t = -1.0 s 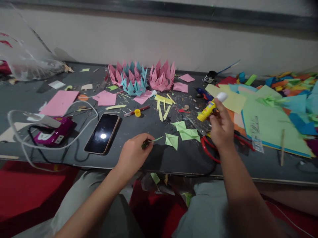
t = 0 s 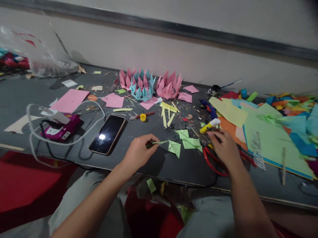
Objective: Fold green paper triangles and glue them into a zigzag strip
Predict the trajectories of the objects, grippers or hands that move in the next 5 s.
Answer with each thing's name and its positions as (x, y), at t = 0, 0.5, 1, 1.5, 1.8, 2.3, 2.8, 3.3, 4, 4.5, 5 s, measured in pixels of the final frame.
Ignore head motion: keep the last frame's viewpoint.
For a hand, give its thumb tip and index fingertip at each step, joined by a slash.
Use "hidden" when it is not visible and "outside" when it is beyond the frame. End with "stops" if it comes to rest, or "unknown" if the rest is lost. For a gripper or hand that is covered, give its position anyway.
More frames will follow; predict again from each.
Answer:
green zigzag paper strip: (155, 143) (155, 142) (158, 145) (160, 148) (160, 150) (160, 152) (149, 168) (150, 169) (151, 171) (150, 174) (155, 173)
folded green paper triangle: (174, 148) (172, 147) (173, 145) (175, 148) (173, 149) (173, 150) (174, 154) (174, 155) (176, 155) (179, 153) (180, 153)
left hand: (157, 145)/(158, 145) (157, 143)/(158, 143) (161, 148)/(162, 147) (162, 151)/(164, 150) (163, 153)/(165, 153) (162, 156)/(166, 153) (165, 160)/(167, 160) (167, 159)/(164, 162) (168, 160)/(167, 163) (170, 158)/(171, 161) (171, 158)/(172, 160)
right hand: (210, 133)/(208, 134) (171, 150)/(173, 152) (176, 153)/(176, 154) (178, 152)/(179, 154) (174, 151)/(176, 151) (171, 151)/(173, 151) (171, 154)/(171, 151) (171, 155)/(171, 151) (171, 156)/(171, 150) (173, 159)/(175, 145) (175, 155)/(174, 155)

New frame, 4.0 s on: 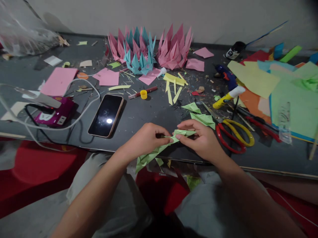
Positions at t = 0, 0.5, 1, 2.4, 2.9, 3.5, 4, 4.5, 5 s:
yellow glue stick: (228, 97) (228, 97) (228, 97) (228, 97) (228, 97) (228, 97) (227, 93) (213, 117) (181, 121)
green zigzag paper strip: (155, 152) (153, 155) (159, 154) (161, 133) (168, 114) (149, 110) (159, 116) (157, 119) (149, 125)
folded green paper triangle: (182, 134) (186, 132) (187, 131) (176, 132) (197, 118) (176, 123) (166, 131) (173, 133) (170, 128)
left hand: (173, 140)/(172, 143) (175, 138)/(176, 141) (177, 138)/(178, 140) (167, 139)/(170, 125) (160, 116)/(163, 125) (171, 120)/(166, 122) (161, 126)/(158, 125) (170, 140)/(171, 134) (172, 143)/(171, 130)
right hand: (177, 135)/(177, 129) (179, 139)/(181, 123) (181, 134)/(180, 134) (172, 136)/(173, 133) (191, 121)/(193, 121) (199, 115)/(193, 110) (225, 107)/(218, 92) (206, 117)/(202, 118) (173, 126)/(176, 124)

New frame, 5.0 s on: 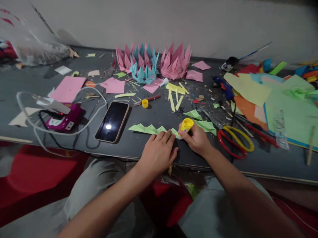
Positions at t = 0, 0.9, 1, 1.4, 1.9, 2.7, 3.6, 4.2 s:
yellow glue stick: (185, 126) (239, 113) (247, 111) (211, 116) (203, 120) (191, 130) (235, 111) (225, 103)
folded green paper triangle: (175, 134) (176, 134) (177, 135) (179, 131) (181, 134) (180, 136) (179, 136) (174, 131)
left hand: (177, 148)/(175, 135) (174, 144)/(174, 137) (173, 141)/(173, 136) (176, 132)/(173, 127) (174, 134)/(176, 137) (174, 135)/(174, 139) (171, 134)/(171, 139) (165, 132)/(167, 133)

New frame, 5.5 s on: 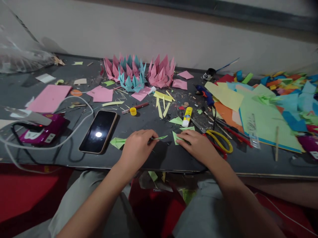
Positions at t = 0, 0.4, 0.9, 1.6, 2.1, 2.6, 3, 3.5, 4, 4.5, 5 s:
green zigzag paper strip: (135, 141) (135, 142) (137, 149) (142, 148) (141, 148) (142, 149) (157, 148) (158, 150) (156, 152) (156, 156) (143, 168)
folded green paper triangle: (162, 138) (162, 139) (164, 140) (160, 141) (159, 141) (160, 142) (162, 140) (163, 141) (162, 142) (163, 147) hidden
folded green paper triangle: (177, 138) (179, 152) (181, 162) (173, 141) (173, 139) (173, 139) (174, 137) (175, 138) (175, 137) (175, 141) (170, 150)
left hand: (154, 140)/(156, 140) (154, 141)/(156, 141) (161, 142)/(161, 141) (163, 141)/(162, 141) (163, 142)/(161, 142) (164, 144)/(162, 143) (164, 143)/(163, 143) (166, 143)/(164, 143) (166, 144)/(164, 144) (167, 147)/(165, 149) (159, 150)/(160, 155)
right hand: (179, 139)/(176, 138) (180, 149)/(172, 139) (179, 157)/(175, 152) (180, 136)/(180, 135) (181, 134)/(181, 134) (181, 134)/(180, 134) (178, 138)/(177, 130) (167, 148)/(166, 144) (167, 146)/(167, 145) (167, 147)/(166, 147) (168, 151)/(161, 150)

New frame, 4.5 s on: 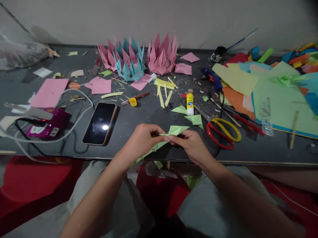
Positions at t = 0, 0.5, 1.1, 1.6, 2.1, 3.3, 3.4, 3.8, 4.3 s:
green zigzag paper strip: (156, 147) (144, 158) (139, 119) stops
folded green paper triangle: (163, 137) hidden hidden (150, 118) stops
folded green paper triangle: (177, 130) (171, 140) (182, 106) (162, 115) stops
left hand: (168, 137)/(166, 139) (160, 140)/(161, 145) (169, 119)/(174, 113) (186, 128)/(179, 115) (177, 120)/(180, 119) (176, 120)/(176, 118) (173, 120)/(176, 118) (171, 117)/(173, 118) (169, 116)/(172, 119)
right hand: (168, 138)/(168, 137) (169, 141)/(162, 140) (189, 103)/(192, 95) (195, 101)/(190, 95) (191, 105)/(190, 97) (189, 111)/(192, 101) (189, 111)/(192, 102) (192, 109)/(193, 100) (197, 106)/(193, 103)

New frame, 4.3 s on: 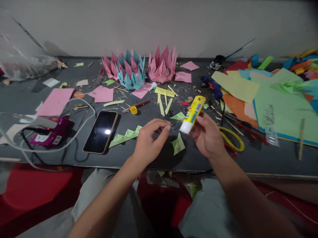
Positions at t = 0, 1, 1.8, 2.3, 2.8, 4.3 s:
yellow glue stick: (193, 114) (201, 114) (201, 116) (198, 116) (196, 117) (197, 113)
left hand: (168, 127)/(172, 130) (157, 182)/(165, 181) (160, 187)/(170, 185) (168, 195)/(177, 198) (163, 190)/(164, 193) (158, 121)/(142, 110)
right hand: (196, 116)/(193, 113) (204, 116)/(201, 115) (203, 118)/(201, 116) (201, 119)/(199, 117) (199, 119)/(196, 116) (201, 115)/(198, 112)

